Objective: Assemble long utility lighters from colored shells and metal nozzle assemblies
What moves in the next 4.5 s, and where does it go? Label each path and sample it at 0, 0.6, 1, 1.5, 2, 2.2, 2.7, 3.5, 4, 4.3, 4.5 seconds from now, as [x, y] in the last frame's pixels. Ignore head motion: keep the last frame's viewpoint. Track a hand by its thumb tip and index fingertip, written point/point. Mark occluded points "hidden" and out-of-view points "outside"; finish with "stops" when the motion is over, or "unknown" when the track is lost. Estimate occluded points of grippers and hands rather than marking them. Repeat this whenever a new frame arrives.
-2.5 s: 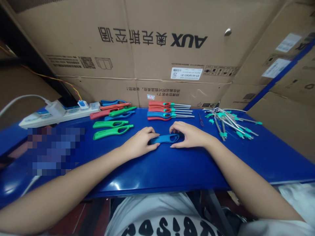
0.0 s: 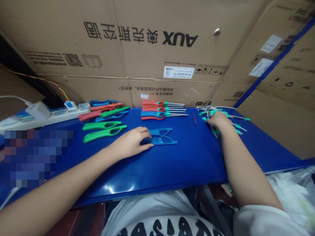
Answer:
metal nozzle assembly with wires: [211, 116] [206, 110] [178, 117] [162, 134] [162, 133] [162, 133] [161, 135] [169, 130] [173, 140] [175, 134] [174, 136]
left hand: [152, 145]/[152, 140] [146, 144]/[145, 141] [150, 140]/[147, 133] [155, 138]/[157, 132] [154, 136]/[158, 134] [155, 137]/[157, 136] [158, 136]/[156, 135] [150, 130]/[152, 124] [153, 135]/[155, 137] [154, 135]/[153, 142] [154, 139]/[155, 139]
right hand: [207, 121]/[209, 121] [204, 113]/[205, 113] [179, 122]/[180, 121] [161, 138]/[158, 136] [163, 136]/[160, 134] [163, 137]/[159, 134] [164, 136]/[156, 133] [168, 131]/[163, 130] [172, 140]/[167, 140] [174, 135]/[169, 135] [173, 137]/[168, 135]

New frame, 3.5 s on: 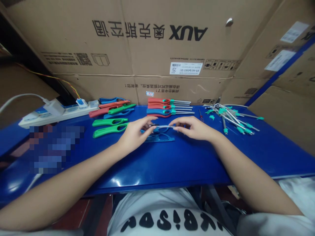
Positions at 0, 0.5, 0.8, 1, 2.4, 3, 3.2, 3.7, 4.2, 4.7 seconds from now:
metal nozzle assembly with wires: [174, 127] [178, 137] [180, 132] [180, 133] [175, 140] [176, 140] stops
left hand: [156, 127]/[157, 121] [158, 133]/[160, 134] [160, 132]/[158, 139] [159, 136]/[160, 136] [156, 138]/[159, 137] [158, 139]/[161, 138] stops
right hand: [174, 129]/[169, 127] [177, 137]/[172, 138] [180, 132]/[174, 132] [179, 135]/[173, 133] [175, 140]/[175, 142] [178, 139]/[179, 142] [179, 139]/[181, 142] [180, 139]/[181, 142] [179, 140]/[179, 143] [176, 143]/[179, 142]

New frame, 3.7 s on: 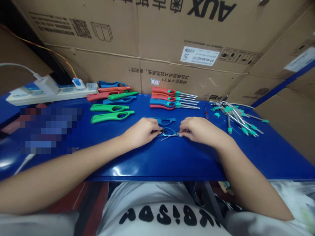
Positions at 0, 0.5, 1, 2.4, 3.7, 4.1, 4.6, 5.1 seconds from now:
left hand: [160, 132]/[164, 132] [160, 132]/[164, 132] [160, 133]/[164, 132] [158, 131]/[160, 133] [154, 137]/[153, 136] [156, 137]/[156, 134] [161, 136]/[163, 130] [160, 137]/[159, 132]
right hand: [182, 133]/[184, 137] [182, 135]/[181, 138] [178, 137]/[181, 137] [173, 137]/[171, 135] [173, 137]/[171, 136] [169, 135]/[168, 134] [168, 131]/[168, 133] [170, 131]/[167, 132]

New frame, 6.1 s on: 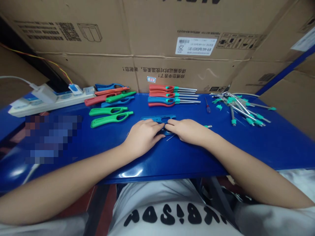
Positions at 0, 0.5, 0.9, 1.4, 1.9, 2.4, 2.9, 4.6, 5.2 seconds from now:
metal nozzle assembly with wires: [177, 131] [178, 130] [178, 130] [179, 130] [179, 130] [179, 130] [179, 129] [186, 128] [186, 128]
left hand: [162, 136]/[163, 128] [163, 135]/[165, 129] [162, 137]/[166, 129] [159, 134]/[163, 131] [159, 133]/[166, 134] [158, 134]/[166, 135] [159, 133]/[166, 133] [159, 132]/[161, 134] [162, 133]/[166, 127]
right hand: [177, 129]/[168, 130] [170, 128]/[170, 131] [172, 128]/[173, 131] [177, 136]/[173, 134] [175, 134]/[173, 131] [175, 134]/[172, 133] [178, 134]/[177, 130] [216, 109]/[215, 106] [186, 113]/[191, 114]

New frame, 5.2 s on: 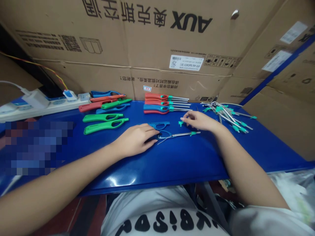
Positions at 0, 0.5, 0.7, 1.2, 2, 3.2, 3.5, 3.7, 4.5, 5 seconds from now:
blue lighter shell base half: [158, 136] [157, 137] [157, 136] [157, 137] [153, 138] stops
small teal plastic trigger: [181, 123] [177, 124] [173, 128] [172, 128] [161, 136] [159, 137] [159, 137] [159, 137] [161, 137] [161, 139]
right hand: [180, 120]/[184, 121] [181, 126]/[182, 127] [179, 129]/[179, 130] [176, 130]/[177, 131] [167, 135]/[166, 138] [167, 138]/[167, 142] [166, 139]/[166, 142] [164, 140]/[164, 139] [162, 141]/[162, 135] [166, 139]/[165, 127]

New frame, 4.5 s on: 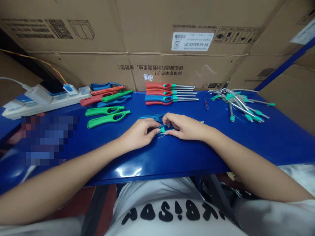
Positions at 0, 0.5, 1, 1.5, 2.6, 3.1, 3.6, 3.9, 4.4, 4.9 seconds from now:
small pale valve part: hidden hidden hidden hidden hidden hidden hidden [216, 94] [158, 117] [154, 113]
left hand: [160, 130]/[164, 131] [163, 130]/[163, 129] [160, 131]/[161, 124] [155, 134]/[158, 128] [156, 131]/[159, 128] [156, 131]/[159, 128] [156, 131]/[160, 128] [160, 132]/[164, 123] [163, 118]/[165, 119] [159, 113]/[159, 116]
right hand: [165, 133]/[165, 126] [169, 131]/[168, 118] [222, 96]/[221, 93] unknown

